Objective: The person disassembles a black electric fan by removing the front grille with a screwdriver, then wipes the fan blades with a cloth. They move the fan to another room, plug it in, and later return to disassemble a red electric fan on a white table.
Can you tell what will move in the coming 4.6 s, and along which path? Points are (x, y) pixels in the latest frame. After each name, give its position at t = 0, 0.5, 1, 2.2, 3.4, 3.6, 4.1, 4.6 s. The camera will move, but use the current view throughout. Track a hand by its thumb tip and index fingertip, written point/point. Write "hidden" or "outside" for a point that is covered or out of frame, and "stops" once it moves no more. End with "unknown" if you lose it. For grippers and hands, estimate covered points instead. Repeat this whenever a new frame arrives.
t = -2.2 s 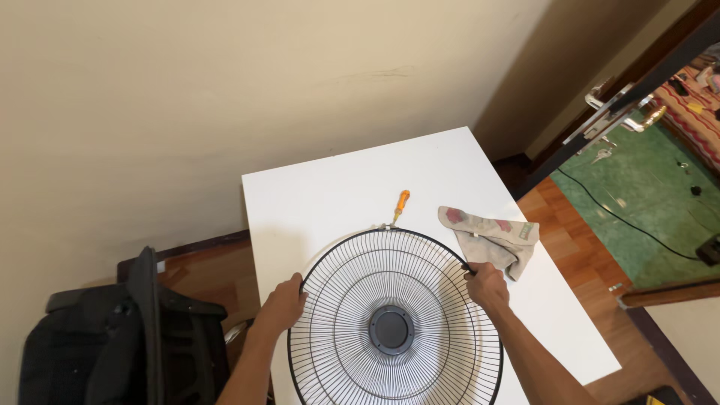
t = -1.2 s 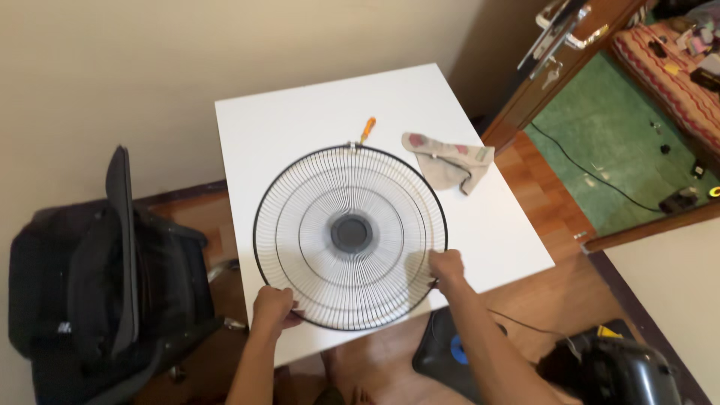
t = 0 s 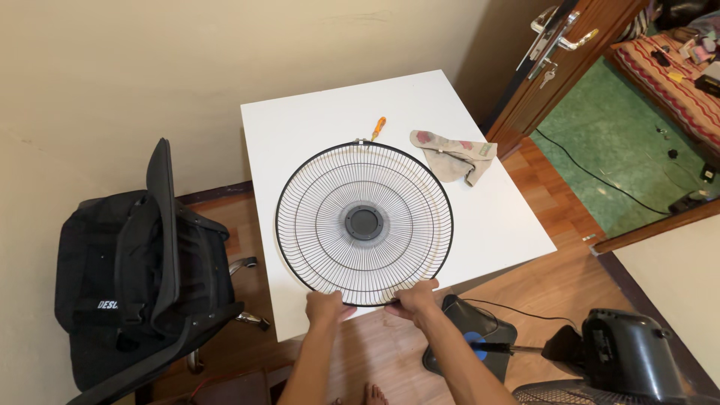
black wire front fan grille: (363, 223) (363, 222) (373, 232) (359, 235) (361, 209) (359, 209) (359, 202) (348, 177)
orange-handled screwdriver: (378, 129) (378, 129) (378, 129) (378, 135) (395, 101) (396, 93) (396, 77) (381, 45)
left hand: (338, 295)/(335, 293) (332, 283)/(292, 291) (332, 214)/(332, 200) (347, 171)/(349, 158) (332, 134)/(344, 119) (327, 130)/(340, 116) (318, 118)/(332, 103) (305, 92)/(315, 68)
right hand: (396, 293)/(410, 284) (414, 266)/(460, 263) (430, 200)/(432, 189) (388, 153)/(376, 149) (396, 112)/(388, 116) (394, 105)/(384, 109) (387, 91)/(377, 96) (372, 58)/(369, 62)

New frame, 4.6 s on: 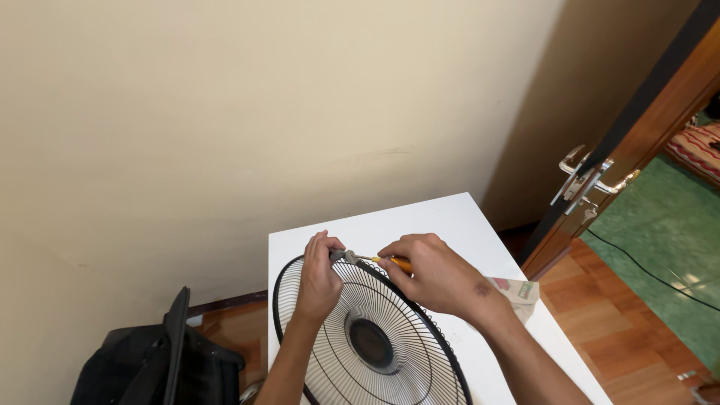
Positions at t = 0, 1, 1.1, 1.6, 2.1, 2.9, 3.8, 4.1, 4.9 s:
black wire front fan grille: (370, 342) (359, 330) (355, 329) (359, 320) (375, 331) (358, 300) (382, 315) stops
orange-handled screwdriver: (387, 262) (384, 248) (390, 241) (407, 233) (397, 240) (397, 216) (371, 248) (372, 249) (378, 246)
left hand: (328, 263)/(337, 246) (323, 255)/(337, 239) (325, 255)/(338, 233) (340, 245)/(324, 205) (359, 247)/(310, 205) (317, 251)/(330, 222) (325, 239)/(336, 222) stops
right hand: (382, 265)/(381, 260) (397, 249)/(393, 249) (397, 242)/(396, 241) (391, 235)/(392, 253) (374, 257)/(385, 260) (401, 225)/(411, 235) (384, 258)/(373, 239) (384, 256)/(371, 239) (387, 251)/(374, 238)

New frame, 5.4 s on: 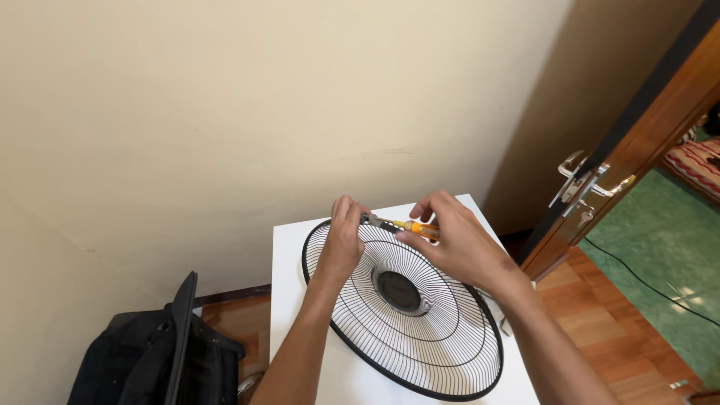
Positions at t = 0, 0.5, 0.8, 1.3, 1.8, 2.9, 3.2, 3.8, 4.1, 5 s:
black wire front fan grille: (401, 300) (399, 300) (401, 303) (402, 305) (401, 302) (394, 299) (394, 314) (385, 338) (370, 360) (380, 382)
orange-handled screwdriver: (409, 226) (414, 226) (410, 220) (414, 222) (408, 221) (420, 219) (415, 225) (414, 243) (443, 253) (448, 294)
left hand: (350, 233)/(366, 214) (349, 231)/(367, 214) (351, 228)/(370, 215) (353, 225)/(377, 210) (351, 228)/(371, 211) (358, 229)/(373, 214) (354, 240)/(374, 223) (351, 256)/(372, 239) (339, 275)/(351, 262) (319, 316)/(324, 307)
right hand: (397, 225)/(417, 219) (404, 229)/(417, 216) (417, 213)/(424, 213) (422, 213)/(425, 219) (414, 214)/(423, 213) (413, 225)/(423, 217) (416, 220)/(425, 219) (420, 242)/(421, 243) (426, 264)/(436, 270) (429, 310)/(440, 310)

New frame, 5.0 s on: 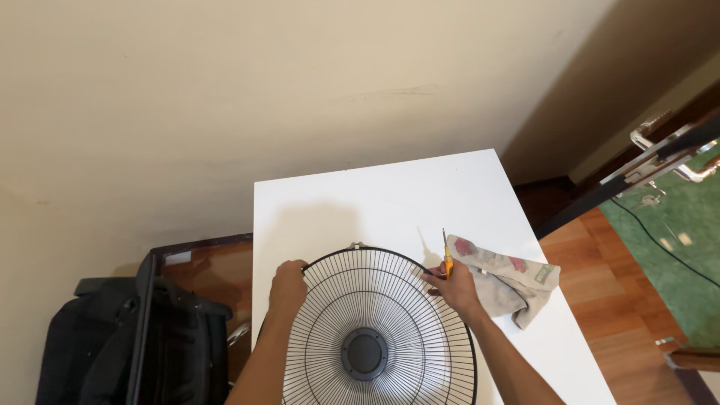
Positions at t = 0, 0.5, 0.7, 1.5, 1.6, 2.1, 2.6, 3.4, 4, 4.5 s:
black wire front fan grille: (364, 349) (360, 344) (359, 343) (390, 326) (394, 342) outside hidden hidden outside outside
orange-handled screwdriver: (448, 259) (457, 275) (454, 267) (468, 275) stops
left hand: (299, 276)/(305, 265) (283, 291)/(275, 291) (279, 295)/(270, 296) (287, 252)/(284, 252) (293, 250)/(286, 243) outside unknown
right hand: (424, 274)/(436, 274) (455, 280)/(471, 277) (458, 271)/(466, 274) (514, 277)/(505, 270) (542, 305)/(531, 294) outside unknown

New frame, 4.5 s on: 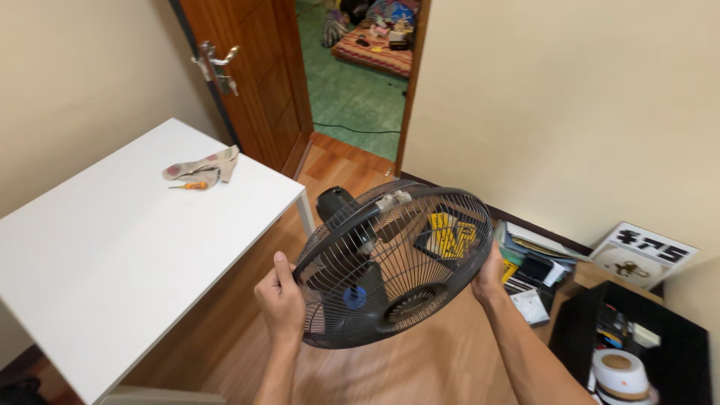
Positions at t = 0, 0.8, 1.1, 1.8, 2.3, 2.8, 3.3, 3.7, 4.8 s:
black wire front fan grille: (390, 268) (379, 270) (378, 276) (366, 256) stops
left hand: (282, 256)/(300, 283) (283, 278)/(294, 301) (285, 282)/(296, 303) (261, 263)/(276, 282) (258, 254)/(268, 277) (265, 256)/(277, 269) (269, 263)/(280, 278) (267, 260)/(277, 274) (280, 287)/(273, 279)
right hand: (492, 235)/(478, 242) (457, 205)/(445, 206) (428, 199)/(421, 204) (420, 173)/(425, 187) (409, 170)/(412, 184) (407, 170)/(414, 183) (408, 170)/(414, 184) (418, 171)/(418, 184) (426, 166)/(420, 187)

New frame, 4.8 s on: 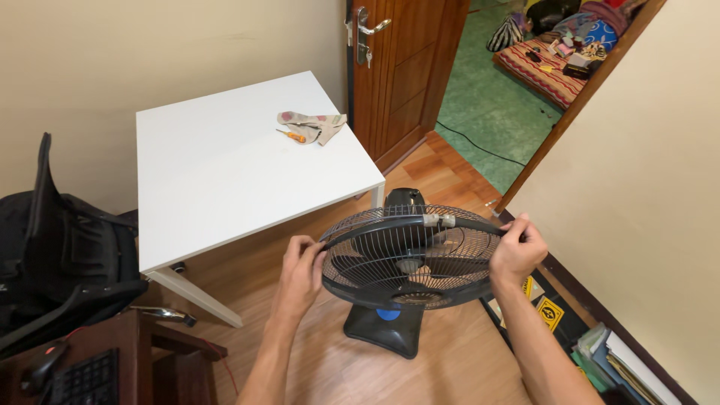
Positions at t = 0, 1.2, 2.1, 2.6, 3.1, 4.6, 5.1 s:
left hand: (324, 254)/(322, 244) (314, 261)/(317, 247) (314, 261)/(316, 239) (317, 262)/(318, 242) (315, 260)/(317, 244) (321, 270)/(323, 250) (319, 272)/(321, 247)
right hand: (524, 212)/(506, 230) (517, 217)/(499, 231) (521, 219)/(499, 231) (513, 215)/(496, 230) (499, 228)/(503, 230) (500, 237)/(502, 229) (490, 231)/(488, 220)

